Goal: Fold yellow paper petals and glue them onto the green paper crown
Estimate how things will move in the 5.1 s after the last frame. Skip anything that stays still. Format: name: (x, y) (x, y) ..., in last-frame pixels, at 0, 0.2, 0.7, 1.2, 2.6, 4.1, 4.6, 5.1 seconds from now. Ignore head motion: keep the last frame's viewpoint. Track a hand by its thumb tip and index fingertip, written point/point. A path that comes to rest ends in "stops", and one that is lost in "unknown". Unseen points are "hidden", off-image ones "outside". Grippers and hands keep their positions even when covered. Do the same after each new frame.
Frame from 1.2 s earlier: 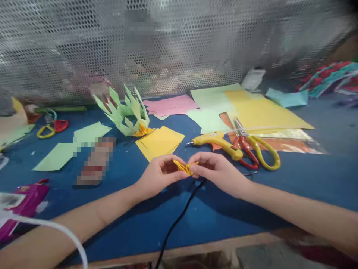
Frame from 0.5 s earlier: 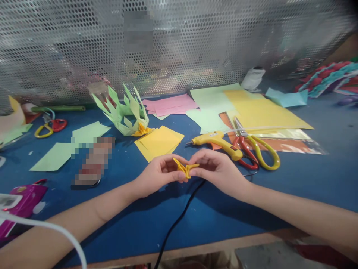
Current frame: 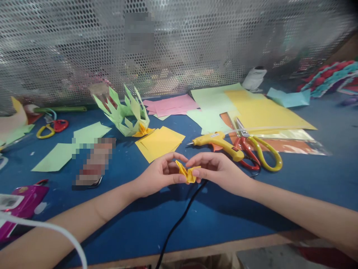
folded yellow paper flower: (189, 173) (189, 177) (187, 162) (188, 163) (188, 173) (188, 172) (186, 167) (186, 167)
left hand: (189, 180)/(187, 164) (189, 182)/(188, 164) (183, 162)/(180, 158) (187, 169)/(181, 166) (184, 173)/(183, 193) (184, 180)/(180, 173) (185, 165)/(178, 170) (187, 178)/(178, 168)
right hand: (190, 173)/(186, 170) (192, 179)/(192, 179) (193, 166)/(194, 164) (189, 170)/(189, 163) (189, 175)/(184, 169) (195, 170)/(195, 173) (190, 172)/(194, 169) (192, 166)/(191, 161)

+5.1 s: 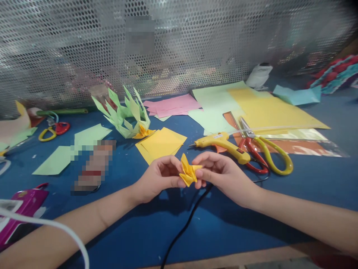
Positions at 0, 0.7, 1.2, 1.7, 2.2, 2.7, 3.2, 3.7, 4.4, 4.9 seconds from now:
folded yellow paper flower: (188, 173) (194, 185) (187, 174) (187, 177) (187, 181) (188, 183) (185, 173) (185, 174) (185, 175) (186, 179)
left hand: (188, 186)/(178, 174) (199, 194)/(189, 193) (191, 186)/(187, 168) (191, 179)/(188, 175) (195, 181)/(200, 169) (193, 180)/(195, 161) (188, 175)/(186, 158) (186, 172)/(181, 161) (188, 176)/(188, 169) (190, 181)/(187, 173)
right hand: (194, 172)/(193, 165) (193, 199)/(201, 192) (195, 171)/(199, 169) (203, 182)/(196, 186) (206, 179)/(197, 184) (207, 175)/(220, 183) (196, 178)/(199, 165) (196, 180)/(196, 169) (205, 179)/(195, 182) (207, 181)/(195, 186)

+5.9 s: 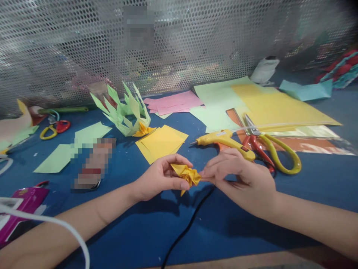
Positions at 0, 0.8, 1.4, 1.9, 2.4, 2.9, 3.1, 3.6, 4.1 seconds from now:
folded yellow paper flower: (188, 176) (186, 170) (188, 166) (187, 166) (187, 167) (185, 167) stops
yellow hot glue gun: (225, 138) (225, 138) (222, 139) (224, 122) (228, 129) (217, 143) (215, 148) stops
left hand: (193, 187)/(190, 168) (188, 179)/(181, 174) (179, 173)/(182, 165) (182, 167)/(180, 171) (179, 170)/(179, 165) (176, 172)/(177, 163) stops
right hand: (210, 171)/(218, 182) (213, 156)/(219, 157) (221, 152)/(244, 155) (225, 143)/(223, 142) (220, 152)/(235, 148) (210, 156)/(240, 156) (212, 157)/(237, 160) (216, 158)/(234, 161) (216, 155)/(234, 161)

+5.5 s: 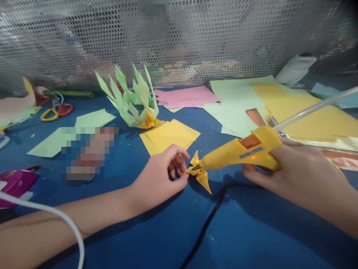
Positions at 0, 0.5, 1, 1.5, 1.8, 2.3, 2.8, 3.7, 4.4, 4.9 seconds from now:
yellow hot glue gun: (247, 149) (249, 147) (250, 147) (252, 146) (253, 146) (254, 145) (254, 145) (254, 144) (254, 143) (256, 145)
right hand: (253, 158)/(274, 169) (256, 156)/(271, 168) (260, 156)/(284, 167) (256, 155)/(286, 161) (259, 154)/(292, 165) (260, 154)/(294, 164) (259, 155)/(293, 163) (256, 154)/(291, 162) (257, 155)/(290, 166) (261, 156)/(297, 164)

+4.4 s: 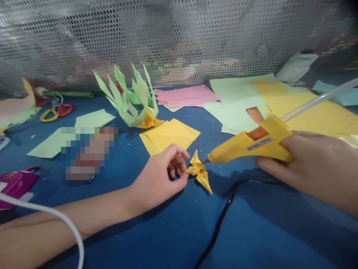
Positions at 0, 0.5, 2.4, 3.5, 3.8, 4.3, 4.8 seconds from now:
folded yellow paper flower: (199, 170) (198, 170) (199, 172) (161, 193) (173, 197) (172, 182) (179, 171)
yellow hot glue gun: (255, 142) (257, 144) (252, 133) stops
green paper crown: (131, 102) (131, 102) (131, 102) (145, 99) (178, 106) stops
left hand: (185, 175)/(189, 162) (185, 176)/(188, 162) (183, 177)/(182, 162) (166, 175)/(160, 166) (164, 180)/(151, 185) (170, 167)/(146, 151) (179, 167)/(149, 159)
right hand: (258, 154)/(292, 165) (262, 155)/(299, 163) (251, 138)/(275, 135) (159, 92)/(170, 103) (238, 122)/(237, 124) (181, 179)/(197, 196) (190, 170)/(199, 190)

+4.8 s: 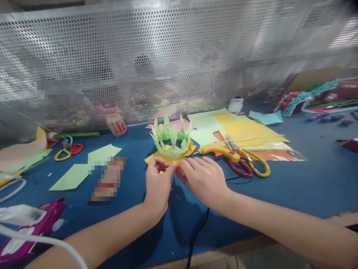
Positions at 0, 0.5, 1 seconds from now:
folded yellow paper flower: (177, 167) (182, 156) (185, 156)
left hand: (177, 165)/(164, 164) (181, 153)/(168, 156) (171, 147)/(174, 131)
right hand: (181, 165)/(185, 173) (186, 157)/(187, 161) (184, 158)/(185, 161)

